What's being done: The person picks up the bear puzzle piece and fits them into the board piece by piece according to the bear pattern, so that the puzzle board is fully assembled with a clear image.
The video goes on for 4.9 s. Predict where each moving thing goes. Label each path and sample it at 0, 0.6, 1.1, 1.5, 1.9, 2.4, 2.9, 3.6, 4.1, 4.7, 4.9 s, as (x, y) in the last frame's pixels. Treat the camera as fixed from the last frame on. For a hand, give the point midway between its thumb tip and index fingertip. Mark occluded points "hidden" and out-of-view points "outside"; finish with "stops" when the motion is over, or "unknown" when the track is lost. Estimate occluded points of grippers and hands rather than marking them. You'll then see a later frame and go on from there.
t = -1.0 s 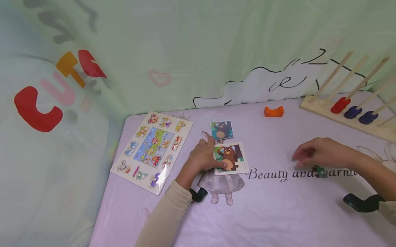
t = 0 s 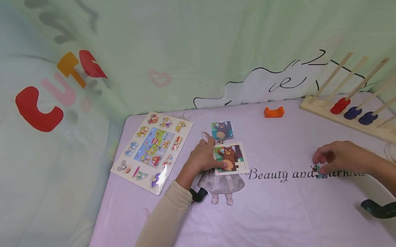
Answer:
teal jigsaw puzzle piece: (321, 172) (321, 173) (305, 168) (280, 163) (263, 162) (248, 162) (243, 164) stops
left hand: (229, 152) (229, 152) (229, 152) (229, 152) (229, 152) (229, 152) (229, 152) (229, 152) (229, 152) (237, 160) (239, 161)
right hand: (323, 169) (323, 169) (309, 164) (286, 159) (270, 158) (258, 159) (251, 161) stops

